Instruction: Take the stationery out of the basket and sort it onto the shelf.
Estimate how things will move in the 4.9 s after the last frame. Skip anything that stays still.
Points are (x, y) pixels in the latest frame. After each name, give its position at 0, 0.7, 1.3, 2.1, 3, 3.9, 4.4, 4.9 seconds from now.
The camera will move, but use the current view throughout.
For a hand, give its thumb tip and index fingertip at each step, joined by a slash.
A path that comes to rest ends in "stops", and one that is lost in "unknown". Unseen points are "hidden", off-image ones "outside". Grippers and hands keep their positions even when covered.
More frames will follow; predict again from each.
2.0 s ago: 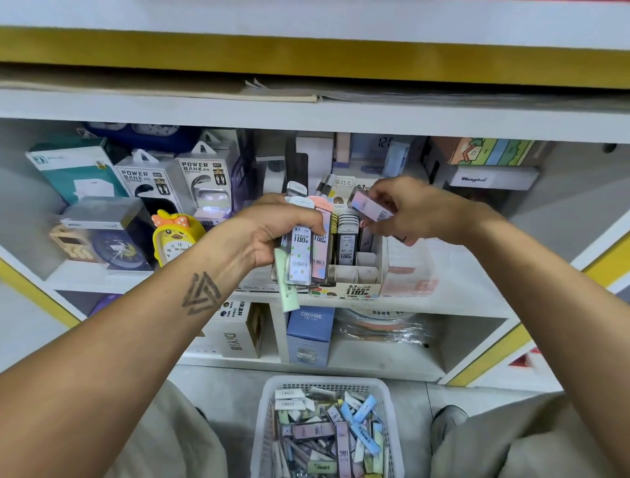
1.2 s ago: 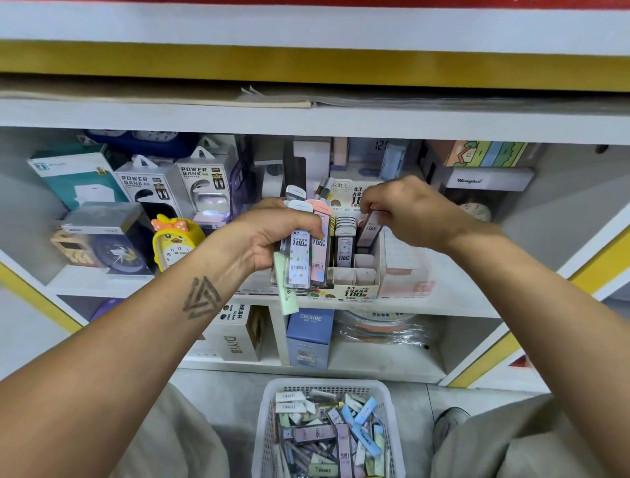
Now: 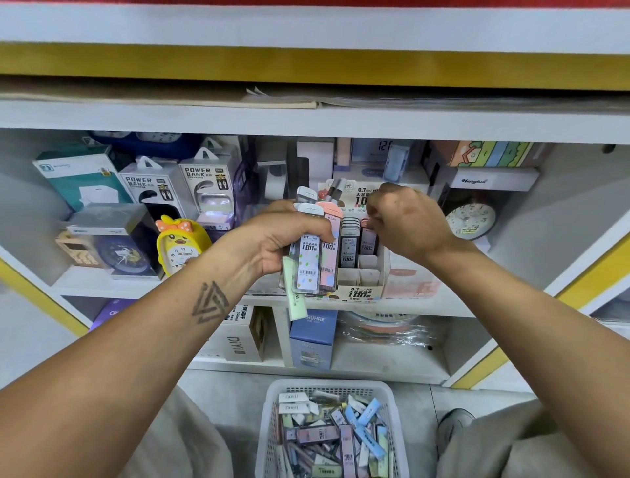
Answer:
bunch of pastel lead cases: (312, 255) (312, 247) (313, 250) (319, 256) (316, 252) (320, 260) (324, 257) (335, 258)
pink-capped lead case: (330, 248) (327, 235) (329, 237) (340, 238) (372, 237) hidden hidden hidden
thin gray lead tube: hidden hidden hidden hidden hidden (358, 223) (421, 212) (395, 214)
thin pinkish lead tube: hidden hidden hidden hidden hidden (348, 211) (345, 203) (357, 201)
small light green lead case: (294, 289) (298, 282) (300, 286) (307, 292) (303, 290) (302, 299) (306, 294) (317, 295)
left hand: (326, 244)/(337, 225) (329, 237)/(332, 219) (330, 241)/(332, 222) (340, 242)/(347, 222) (333, 242)/(337, 227) (339, 248)/(355, 239) (337, 243)/(348, 234) (347, 245)/(359, 234)
right hand: (371, 215)/(379, 215) (373, 197)/(372, 199) (374, 209)/(378, 210) (340, 212)/(350, 214) (376, 221)/(378, 215) (357, 204)/(354, 212) (438, 159)/(431, 165) (409, 194)/(400, 195)

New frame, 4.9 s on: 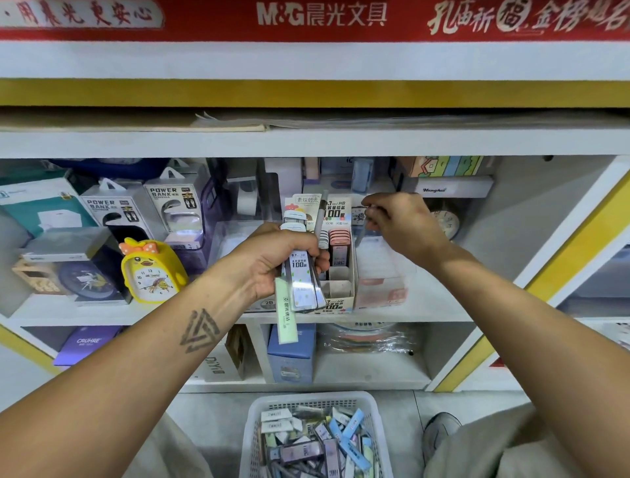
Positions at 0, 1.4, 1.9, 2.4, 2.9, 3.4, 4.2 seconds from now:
bunch of pastel lead cases: (302, 272) (317, 278) (310, 275) (303, 275) (300, 274) (299, 273) (287, 258)
thin pinkish lead tube: (321, 215) (345, 224) (371, 220) (362, 226) (360, 223) hidden hidden
small light green lead case: (285, 310) (296, 318) (288, 314) (279, 314) (276, 314) (276, 314) (286, 296)
left hand: (313, 259)/(324, 247) (333, 266)/(347, 257) (324, 263)/(336, 252) (317, 262)/(329, 252) (315, 262)/(326, 251) (314, 262)/(327, 251) (291, 243)/(295, 235)
right hand: (373, 205)/(365, 206) (357, 197)/(359, 194) (384, 199)/(379, 191) (375, 205)/(367, 200) (374, 209)/(364, 204) (403, 224)/(404, 215) (300, 245)/(322, 246)

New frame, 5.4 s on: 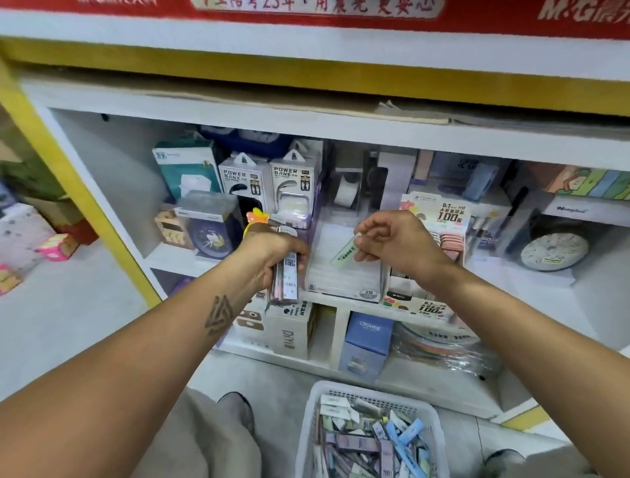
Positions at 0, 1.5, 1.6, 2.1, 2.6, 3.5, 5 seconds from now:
bunch of pastel lead cases: (286, 270) (330, 341) (338, 339) (346, 304) (384, 248) (399, 254) (394, 253)
small light green lead case: (345, 252) (317, 278) (317, 278) hidden hidden hidden hidden
white-capped lavender lead case: hidden (335, 338) (344, 336) (380, 297) (448, 243) (432, 263) hidden
pink-capped lead case: hidden hidden hidden (355, 299) (391, 241) (475, 242) hidden
white-capped lavender lead case: hidden hidden hidden hidden hidden (399, 250) (457, 250)
left hand: (308, 258)/(302, 243) (346, 305)/(361, 319) (339, 326)/(365, 319) (359, 298)/(361, 278) (393, 242)/(390, 226) (406, 233)/(412, 231) (407, 231)/(408, 232)
right hand: (355, 240)/(357, 238) (330, 334)/(333, 310) (340, 334)/(341, 306) (377, 296)/(391, 268) (457, 228)/(460, 223) (486, 214)/(490, 207) (470, 217)/(470, 216)

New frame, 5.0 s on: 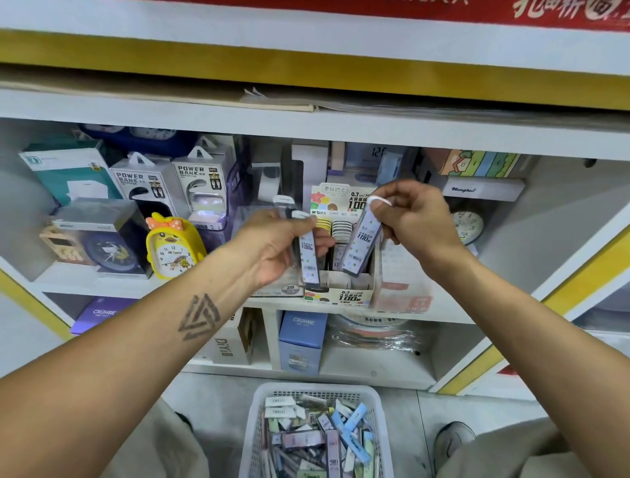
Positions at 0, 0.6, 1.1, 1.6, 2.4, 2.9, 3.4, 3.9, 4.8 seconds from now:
bunch of pastel lead cases: (303, 246) (293, 234) hidden hidden hidden hidden hidden hidden hidden
white-capped lavender lead case: (362, 237) (343, 252) hidden hidden hidden hidden hidden hidden hidden
white-capped lavender lead case: (307, 251) (303, 239) (334, 252) (342, 263) hidden hidden hidden hidden hidden
white-capped lead case with dark back: (286, 222) (280, 222) (302, 235) (299, 235) (342, 252) (311, 245) (319, 251) (344, 256) (344, 263)
left hand: (312, 222)/(316, 224) (297, 226)/(302, 216) (319, 239)/(323, 229) (305, 233)/(311, 223) (327, 273)/(328, 258) (316, 245)/(323, 228) (318, 259)/(321, 240) (317, 279)/(318, 267) (251, 412)/(254, 415)
right hand: (370, 203)/(370, 202) (348, 232)/(342, 228) (340, 217)/(339, 214) (348, 243)/(342, 240) (349, 233)/(349, 223) (348, 237)/(352, 237) (341, 235)/(344, 234) (348, 232)/(346, 222) (288, 414)/(275, 415)

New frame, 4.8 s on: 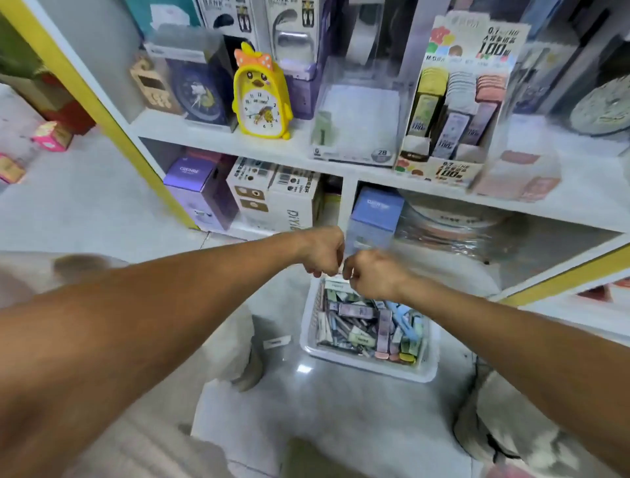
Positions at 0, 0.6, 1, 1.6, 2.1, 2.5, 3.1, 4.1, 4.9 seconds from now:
small flat white lead case: (277, 342) (280, 306) (282, 290) hidden hidden hidden hidden hidden hidden
bunch of lead cases and tubes: hidden hidden hidden hidden (353, 313) (351, 306) (364, 277) (410, 73) (394, 56)
yellow-capped lead case: hidden hidden hidden hidden hidden (368, 308) (395, 286) (526, 59) (443, 92)
small white lead case: hidden hidden hidden hidden hidden (360, 287) (378, 257) (434, 30) (424, 19)
pink-capped lead case: hidden hidden hidden hidden hidden (358, 320) (363, 298) (404, 94) (390, 77)
left hand: (324, 271)/(326, 275) (278, 339)/(287, 330) (285, 291)/(280, 291) (348, 315)/(351, 311) (360, 292)/(354, 300) (370, 299)/(364, 294) (385, 276)/(381, 267) (445, 52)/(428, 52) (427, 42)/(423, 36)
right hand: (357, 281)/(343, 281) (342, 316)/(347, 288) (338, 316)/(347, 279) (353, 325)/(360, 296) (346, 324)/(344, 310) (374, 314)/(362, 297) (383, 268)/(386, 263) (523, 75)/(516, 62) (467, 64)/(455, 36)

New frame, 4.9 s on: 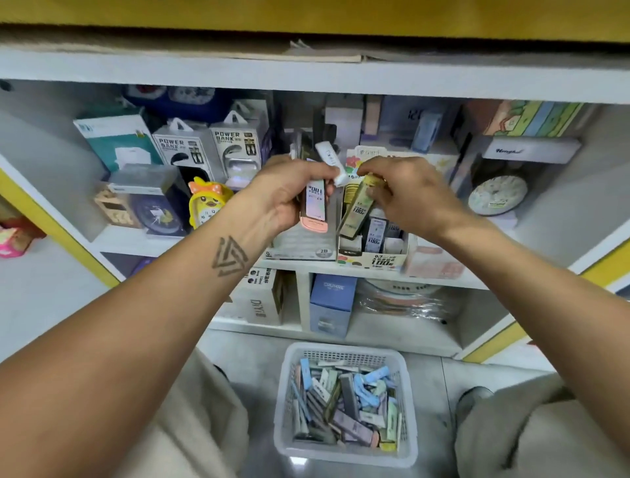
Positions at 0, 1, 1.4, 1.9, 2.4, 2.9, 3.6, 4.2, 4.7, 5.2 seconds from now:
bunch of lead cases and tubes: (315, 187) (319, 199) (309, 186) (253, 181) (238, 190) (270, 192) (327, 184) (351, 201) (352, 206) (365, 194)
small white lead case: (332, 163) (345, 175) (363, 171) (315, 218) (285, 232) hidden hidden hidden hidden hidden
pink-capped lead case: (315, 202) (318, 219) (311, 196) (254, 197) (244, 205) (272, 210) (407, 165) (402, 213) stops
thin pale pink lead tube: hidden hidden hidden hidden hidden hidden (326, 183) (361, 205) (373, 212) (454, 151)
left hand: (338, 178)/(334, 173) (349, 192)/(339, 179) (339, 163)/(331, 167) (278, 170)/(270, 171) (266, 178)/(255, 179) (294, 175)/(283, 175) (338, 166)/(345, 170) (370, 189)/(371, 189) (374, 196)/(370, 187) (385, 183)/(383, 178)
right hand: (372, 187)/(360, 168) (357, 175)/(357, 171) (375, 184)/(370, 177) (323, 212)/(316, 196) (291, 225)/(290, 219) (287, 199)/(286, 196) (431, 161)/(433, 145) (409, 198)/(414, 191) (371, 212)/(377, 205) (482, 146)/(481, 141)

